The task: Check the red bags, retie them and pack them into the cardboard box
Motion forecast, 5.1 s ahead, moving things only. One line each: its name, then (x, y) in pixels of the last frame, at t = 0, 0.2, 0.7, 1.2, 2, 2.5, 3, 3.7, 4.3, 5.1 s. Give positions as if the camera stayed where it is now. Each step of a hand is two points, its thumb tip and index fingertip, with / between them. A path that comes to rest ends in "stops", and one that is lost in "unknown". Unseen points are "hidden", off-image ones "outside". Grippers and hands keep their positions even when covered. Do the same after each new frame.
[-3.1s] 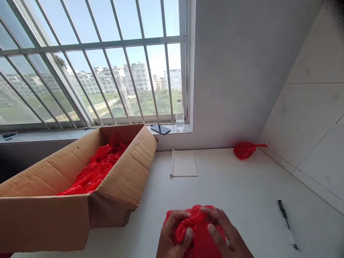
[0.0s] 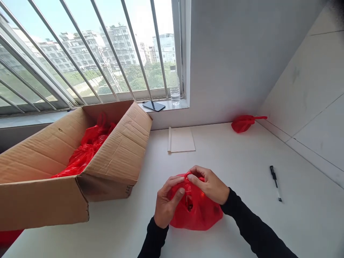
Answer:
red plastic bag: (195, 206) (193, 204) (193, 206) (187, 204) (185, 218) (182, 211) (185, 219) (187, 223) (192, 223) (192, 213)
left hand: (182, 189)/(184, 181) (176, 193)/(180, 184) (181, 191)/(182, 184) (173, 185)/(177, 197) (187, 206)/(194, 205) (193, 210)/(199, 197) (187, 202)/(189, 223) (187, 208)/(188, 211) (186, 209)/(193, 192) (188, 216)/(186, 193)
right hand: (188, 175)/(188, 180) (197, 173)/(195, 178) (197, 191)/(195, 176) (200, 198)/(195, 192) (191, 200)/(184, 199) (195, 203)/(187, 201) (194, 202)/(193, 182) (194, 225)/(187, 213) (194, 198)/(190, 201) (197, 193)/(191, 184)

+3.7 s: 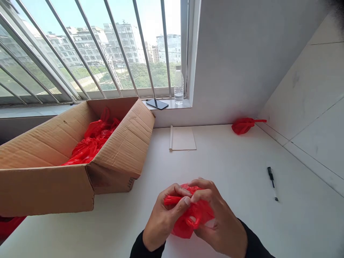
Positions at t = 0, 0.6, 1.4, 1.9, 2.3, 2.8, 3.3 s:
red plastic bag: (189, 212) (193, 213) (193, 206) (191, 205) (193, 205) (190, 201) (189, 205)
left hand: (190, 199)/(190, 202) (187, 201)/(195, 184) (189, 210)/(188, 187) (188, 209)/(192, 191) (170, 205)/(171, 186) (185, 208)/(186, 189) (173, 206)/(175, 187)
right hand: (196, 215)/(190, 203) (196, 191)/(192, 194) (198, 187)/(192, 179) (192, 201)/(188, 184) (211, 187)/(204, 178) (194, 205)/(189, 187) (203, 199)/(199, 182)

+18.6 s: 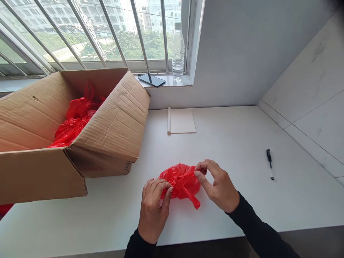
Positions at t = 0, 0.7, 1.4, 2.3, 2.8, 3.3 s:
red plastic bag: (180, 181) (180, 184) (182, 184) (175, 188) (182, 194) (176, 203)
left hand: (170, 189)/(172, 189) (163, 187)/(164, 180) (159, 185)/(158, 180) (159, 193)/(150, 184) (158, 202)/(156, 189) (158, 203)/(155, 208)
right hand: (198, 173)/(196, 175) (197, 178)/(194, 170) (205, 174)/(203, 168) (194, 199)/(192, 204) (194, 193)/(194, 169) unknown

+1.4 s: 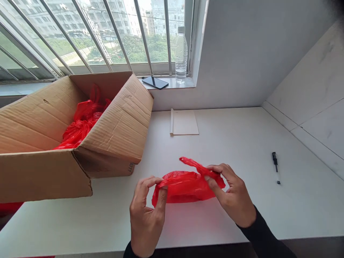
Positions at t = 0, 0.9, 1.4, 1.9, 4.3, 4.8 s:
red plastic bag: (185, 186) (179, 190) (185, 196) (180, 205) (184, 207) (183, 218)
left hand: (162, 187)/(162, 182) (163, 195)/(154, 185) (162, 204)/(160, 190) (162, 205)/(159, 210) (149, 199)/(156, 203) (148, 203)/(158, 209)
right hand: (209, 177)/(207, 170) (198, 202)/(196, 207) (198, 196)/(197, 171) unknown

